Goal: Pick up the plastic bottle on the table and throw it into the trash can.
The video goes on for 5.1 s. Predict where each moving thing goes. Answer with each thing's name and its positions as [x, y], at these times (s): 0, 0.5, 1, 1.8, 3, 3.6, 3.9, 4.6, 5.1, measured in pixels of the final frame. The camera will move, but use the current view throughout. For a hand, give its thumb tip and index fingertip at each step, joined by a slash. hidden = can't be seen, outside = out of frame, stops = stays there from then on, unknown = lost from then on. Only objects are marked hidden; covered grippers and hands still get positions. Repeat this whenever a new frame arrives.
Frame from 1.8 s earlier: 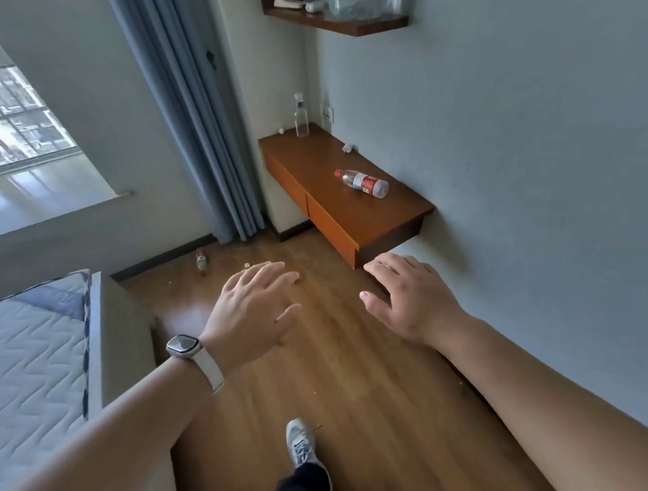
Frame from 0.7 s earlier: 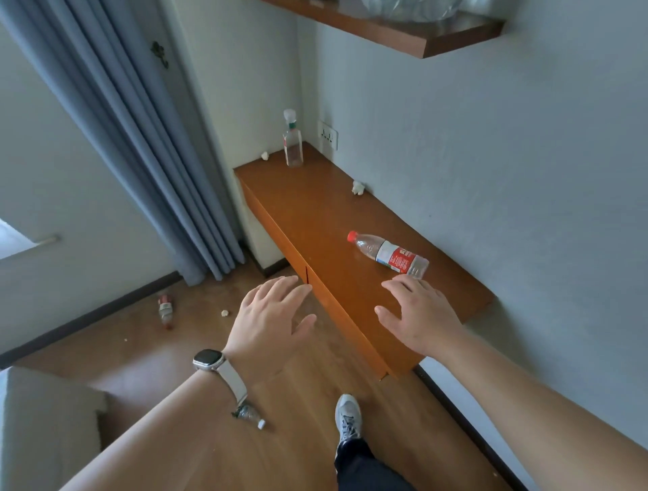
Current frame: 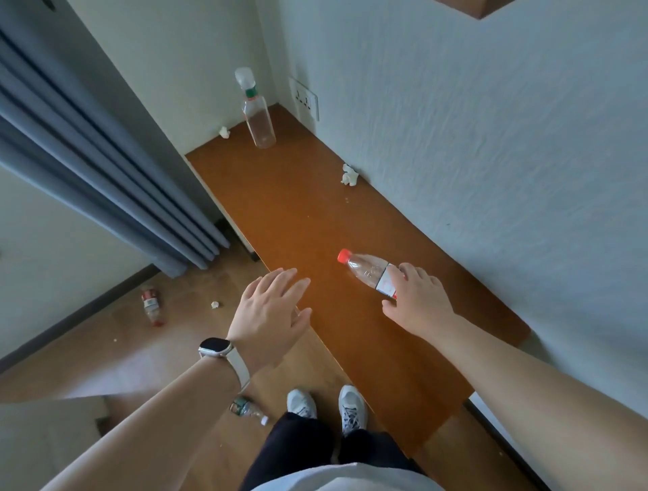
clear bottle with red cap and red-white label: [385, 277] [369, 266] [301, 204] [294, 151] [283, 164] [353, 243] [527, 490] hidden hidden
clear bottle with white cap and green neck label: [257, 114] [257, 114] [257, 114] [255, 110] [201, 123] [263, 196] [389, 362] hidden hidden
left hand: [307, 308]/[304, 285] [263, 250]/[266, 229] [227, 172]/[228, 156] [261, 122]/[241, 106] [202, 140]/[194, 123] [259, 220]/[256, 184] [386, 409]/[386, 346] unknown
right hand: [382, 304]/[392, 275] [353, 276]/[368, 243] [280, 213]/[302, 187] [276, 154]/[289, 135] [252, 169]/[279, 140] [315, 251]/[352, 226] outside unknown

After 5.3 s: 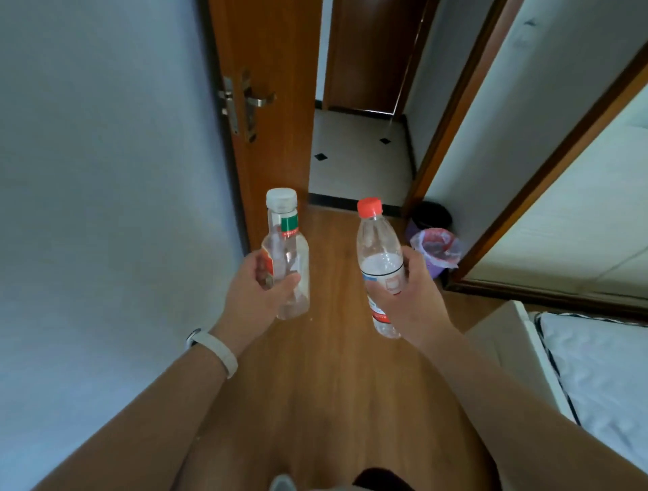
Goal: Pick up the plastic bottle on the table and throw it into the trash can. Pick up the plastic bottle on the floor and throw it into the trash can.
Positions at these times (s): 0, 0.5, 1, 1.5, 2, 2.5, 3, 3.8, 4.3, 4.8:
clear bottle with red cap and red-white label: [382, 269] [446, 250] [489, 205] [487, 181] [473, 139] [487, 149] [508, 158] [473, 212] [450, 244] [442, 246]
clear bottle with white cap and green neck label: [287, 259] [373, 224] [429, 176] [425, 158] [428, 121] [454, 129] [481, 137] [459, 200] [442, 233] [447, 222]
left hand: [299, 272]/[280, 249] [381, 238]/[371, 219] [433, 186]/[426, 172] [429, 164]/[425, 155] [429, 126]/[428, 119] [457, 132]/[454, 128] [483, 140]/[479, 137] [457, 202]/[453, 199] [439, 236]/[437, 230] [443, 214]/[449, 213]
right hand: [364, 278]/[391, 247] [430, 253]/[460, 236] [476, 201]/[500, 194] [475, 178]/[497, 174] [462, 135]/[483, 132] [478, 142]/[496, 145] [502, 151]/[517, 154] [468, 206]/[480, 211] [445, 238]/[454, 244] [456, 225]/[463, 228]

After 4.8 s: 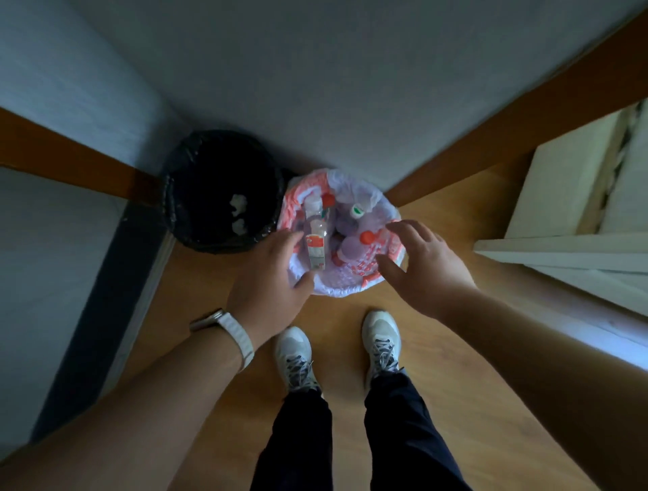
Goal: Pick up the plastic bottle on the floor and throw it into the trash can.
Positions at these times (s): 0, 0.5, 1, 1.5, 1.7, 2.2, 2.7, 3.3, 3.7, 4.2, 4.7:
left hand: [313, 274]/[302, 235] [372, 414]/[370, 216] unknown
right hand: [379, 259]/[386, 228] outside unknown

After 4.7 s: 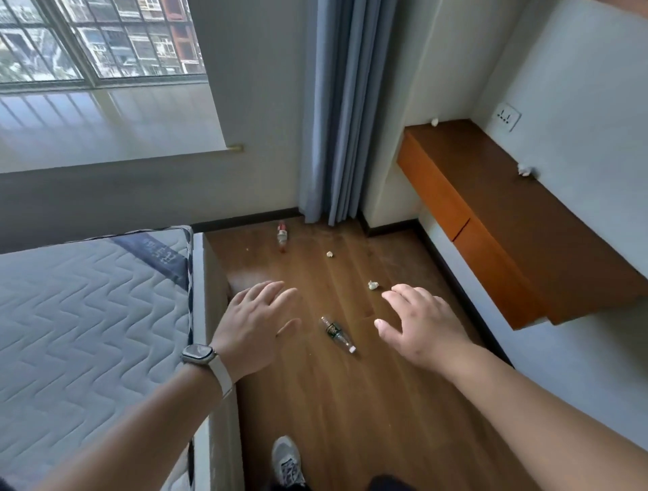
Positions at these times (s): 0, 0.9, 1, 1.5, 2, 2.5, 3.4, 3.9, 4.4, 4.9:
clear bottle with dark green label: [337, 334] [337, 334] [337, 334] [337, 334] [331, 334] [325, 300] [316, 255] [316, 257] [331, 259] [364, 257]
clear bottle with red cap and red-white label: [282, 236] [282, 236] [282, 236] [282, 236] [282, 236] [282, 236] [285, 235] [283, 245] [305, 247] [339, 238]
left hand: [295, 320]/[292, 296] [312, 218]/[311, 208] [315, 220]/[313, 211] [310, 261]/[310, 252] [303, 272]/[304, 264] [298, 269]/[299, 261] [280, 242]/[288, 232] [288, 249]/[288, 240] [307, 250]/[304, 242] [343, 240]/[339, 232]
right hand: [377, 318]/[383, 292] [355, 235]/[362, 232] [352, 239]/[359, 236] [331, 291]/[337, 285] [328, 327]/[334, 315] [320, 294]/[327, 283] [308, 254]/[314, 242] [308, 256]/[314, 244] [323, 259]/[331, 248] [355, 253]/[368, 244]

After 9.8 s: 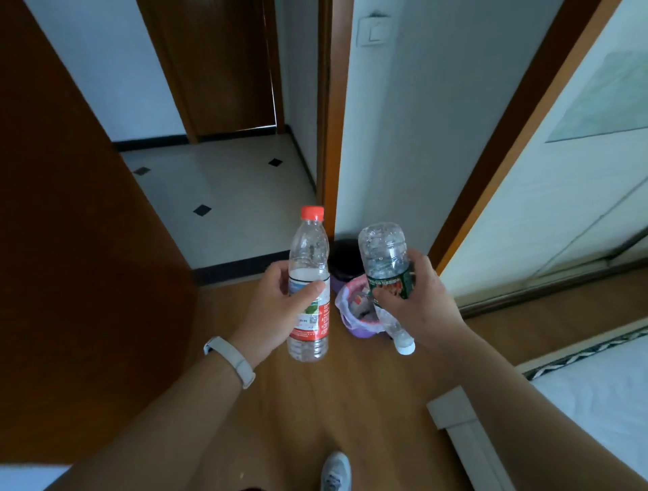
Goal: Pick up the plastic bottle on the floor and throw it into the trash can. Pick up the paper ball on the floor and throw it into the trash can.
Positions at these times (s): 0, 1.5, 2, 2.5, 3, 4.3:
clear bottle with dark green label: [388, 282] [386, 233] [381, 278] [379, 275] [379, 275] hidden
clear bottle with red cap and red-white label: [309, 285] [360, 216] [364, 271] [366, 267] [366, 267] hidden
left hand: [323, 284]/[309, 267] [363, 231]/[358, 224] [365, 283]/[361, 276] [363, 280]/[365, 273] [367, 230]/[375, 225] [630, 404]/outside
right hand: [373, 288]/[397, 254] [381, 238]/[396, 236] [376, 282]/[388, 280] [385, 286]/[391, 284] [390, 245]/[397, 242] outside

